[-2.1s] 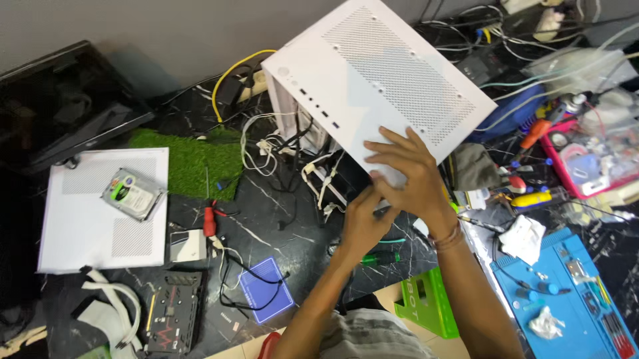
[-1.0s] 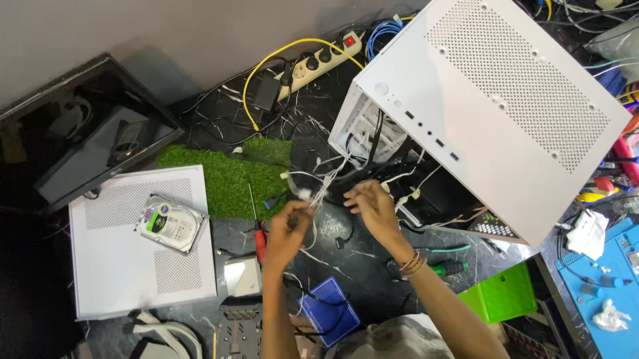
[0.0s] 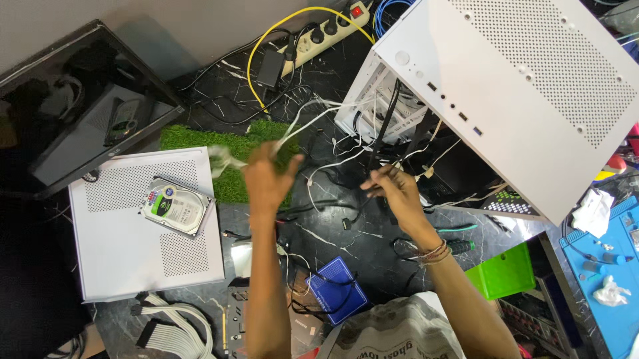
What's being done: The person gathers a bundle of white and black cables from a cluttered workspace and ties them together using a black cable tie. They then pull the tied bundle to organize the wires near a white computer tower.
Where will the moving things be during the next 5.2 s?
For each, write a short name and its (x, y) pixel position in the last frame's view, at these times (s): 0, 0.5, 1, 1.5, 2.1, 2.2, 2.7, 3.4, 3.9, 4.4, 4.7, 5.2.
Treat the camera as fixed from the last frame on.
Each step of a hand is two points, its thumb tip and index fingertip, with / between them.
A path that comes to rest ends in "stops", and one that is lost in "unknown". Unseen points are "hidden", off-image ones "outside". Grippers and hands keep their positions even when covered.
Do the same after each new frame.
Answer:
bundle of white cables: (285, 138) (340, 122) (307, 136) (325, 218) (346, 251) (337, 243) (316, 142) (344, 121) (372, 202) (385, 219) (385, 237) (416, 231)
black case cables: (384, 168) (384, 174) (389, 161) (371, 153) (371, 153) (371, 153) (378, 138) (377, 155) (369, 175) (353, 175) (352, 186) (331, 189)
left hand: (301, 157)/(279, 146) (367, 151)/(355, 131) (306, 137)/(310, 140) (324, 234)/(313, 202) (332, 239)/(331, 228) (321, 228)/(322, 219) (300, 140)/(300, 126) (351, 134)/(349, 121) (375, 185)/(377, 173) (379, 194)/(361, 187) (363, 195)/(366, 196) (311, 209)/(335, 222)
right hand: (371, 171)/(370, 181) (371, 177)/(366, 182) (380, 171)/(413, 160) (332, 171)/(327, 158) (377, 221)/(355, 208) (385, 215)/(370, 203) (390, 141)/(390, 121) (394, 139)/(357, 146) (375, 155)/(362, 147) (397, 196)/(381, 197) (366, 210)/(363, 211) (394, 204)/(386, 208)

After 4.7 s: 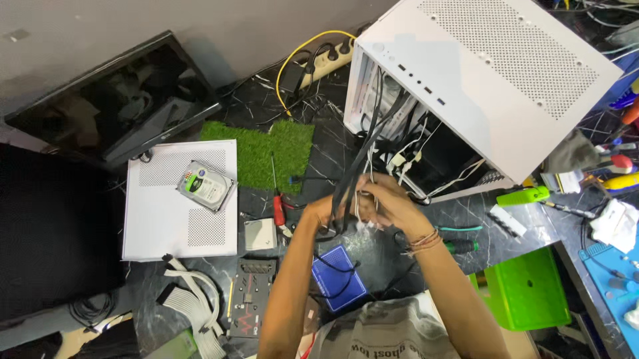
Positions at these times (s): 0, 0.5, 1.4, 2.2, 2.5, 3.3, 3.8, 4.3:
bundle of white cables: (365, 194) (388, 178) (382, 212) (323, 184) (340, 184) (376, 221) (351, 200) (370, 203)
black case cables: (352, 172) (328, 163) (372, 161) (398, 184) (405, 203) (362, 161) stops
black fan controller hub: hidden hidden hidden hidden hidden hidden (386, 217) (406, 238)
left hand: (358, 174)/(366, 182) (307, 173)/(331, 195) (397, 246)/(387, 238) (328, 191)/(334, 194) (345, 195)/(350, 194) (352, 221)/(392, 222) (305, 187)/(364, 203) (338, 193)/(386, 192)
right hand: (357, 183)/(356, 185) (382, 177)/(377, 183) (386, 193)/(370, 195) (392, 198)/(386, 201) (399, 202)/(391, 205) (400, 183)/(410, 173) (397, 186)/(396, 190) (393, 219)/(397, 206)

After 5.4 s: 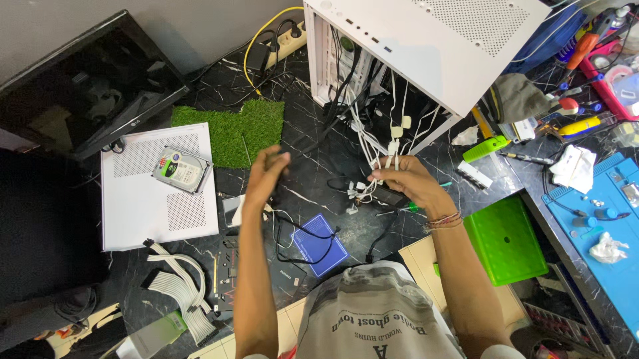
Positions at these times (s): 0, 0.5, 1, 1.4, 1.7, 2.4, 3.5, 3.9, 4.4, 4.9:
bundle of white cables: (371, 165) (362, 171) (336, 175) (335, 182) (353, 187) (370, 169) (385, 167) (368, 160) (372, 163) (359, 166)
black fan controller hub: (387, 196) (388, 201) (397, 178) (403, 174) (385, 165) stops
left hand: (289, 156)/(280, 147) (370, 191)/(373, 184) (337, 184)/(346, 181) (334, 183)/(344, 175) (347, 183)/(359, 170) (358, 197)/(364, 196) (383, 173)/(386, 172) (385, 179)/(382, 175) (377, 177)/(379, 175) (369, 186)/(370, 187)
right hand: (369, 175)/(370, 169) (372, 177)/(374, 169) (389, 168)/(393, 161) (394, 166)/(412, 150) (369, 201)/(363, 187) (399, 188)/(391, 189) (409, 180)/(406, 182) (377, 165)/(370, 163) (380, 177)/(377, 176) (391, 178)/(390, 175)

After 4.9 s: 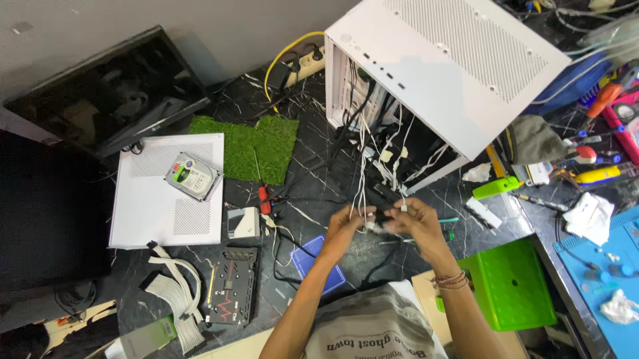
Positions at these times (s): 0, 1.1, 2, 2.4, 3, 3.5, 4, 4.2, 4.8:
bundle of white cables: (360, 194) (380, 195) (370, 198) (364, 199) (380, 182) (386, 188) (376, 197) stops
left hand: (369, 216)/(370, 216) (373, 209)/(381, 201) (379, 218)/(371, 211) (369, 226)/(372, 222) (377, 239)/(381, 222) (373, 212)/(378, 208) (382, 217)/(378, 209) (382, 227)/(378, 212) (381, 189)/(372, 185)
right hand: (392, 210)/(392, 207) (381, 213)/(380, 209) (390, 204)/(389, 216) (395, 199)/(393, 214) (384, 189)/(380, 195) (397, 189)/(392, 196) (389, 206)/(391, 211) (388, 211)/(395, 216) (370, 225)/(386, 224)

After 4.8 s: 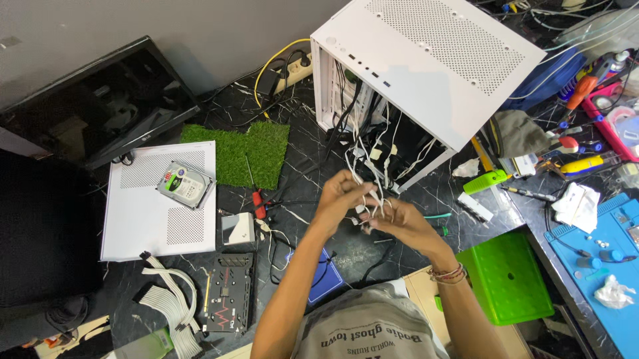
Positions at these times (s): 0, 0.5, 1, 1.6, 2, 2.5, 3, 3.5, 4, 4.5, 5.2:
bundle of white cables: (369, 194) (378, 183) (368, 199) (356, 192) (350, 188) (339, 200) (351, 200) (348, 210) (348, 204) (334, 198) (310, 184)
black fan controller hub: (380, 192) (380, 192) (380, 192) (380, 192) (380, 192) (380, 192) (384, 195) (378, 194) (400, 207) (397, 199) (415, 197)
left hand: (375, 187)/(366, 183) (391, 219)/(386, 195) (374, 210)/(383, 207) (356, 192)/(353, 186) (352, 186)/(339, 186) (349, 193)/(353, 200) (370, 218)/(368, 213) (370, 234)/(370, 229) (375, 233)/(367, 213) (359, 215)/(347, 197) (316, 183)/(313, 174)
right hand: (365, 222)/(381, 220) (369, 202)/(396, 203) (389, 199)/(398, 211) (378, 223)/(372, 203) (365, 224)/(365, 208) (408, 195)/(396, 200) (389, 205)/(394, 194) (386, 200)/(396, 191) (421, 204)/(415, 204) (420, 194)/(412, 190) (417, 195)/(420, 190)

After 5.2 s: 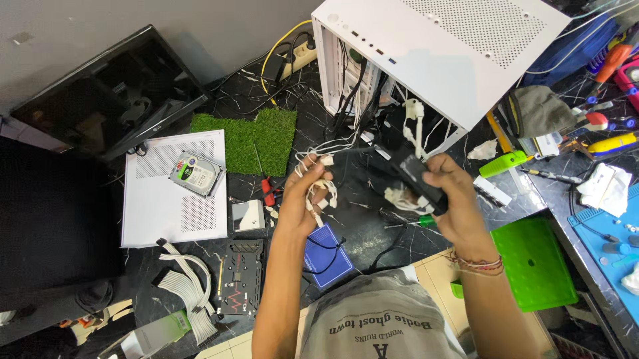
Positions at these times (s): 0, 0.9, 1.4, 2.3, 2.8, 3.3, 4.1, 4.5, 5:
bundle of white cables: (313, 170) (351, 175) (352, 179) (330, 185) (363, 197) (383, 193) (356, 168) (374, 163) (382, 176)
black fan controller hub: (419, 179) (405, 174) (406, 175) (408, 166) (392, 190) (398, 206) (401, 185) (403, 186) (391, 165)
left hand: (319, 168)/(317, 159) (376, 173)/(364, 169) (370, 173)/(363, 171) (330, 198)/(327, 199) (368, 217)/(380, 227) (359, 180)/(361, 181) (362, 163)/(362, 163) (376, 172)/(379, 165) (359, 172)/(366, 153)
right hand: (422, 177)/(426, 172) (411, 170)/(413, 169) (410, 171)/(419, 171) (418, 185)/(402, 176) (378, 160)/(377, 176) (388, 183)/(382, 196) (396, 189)/(395, 196) (397, 177)/(392, 189) (392, 168)/(387, 174)

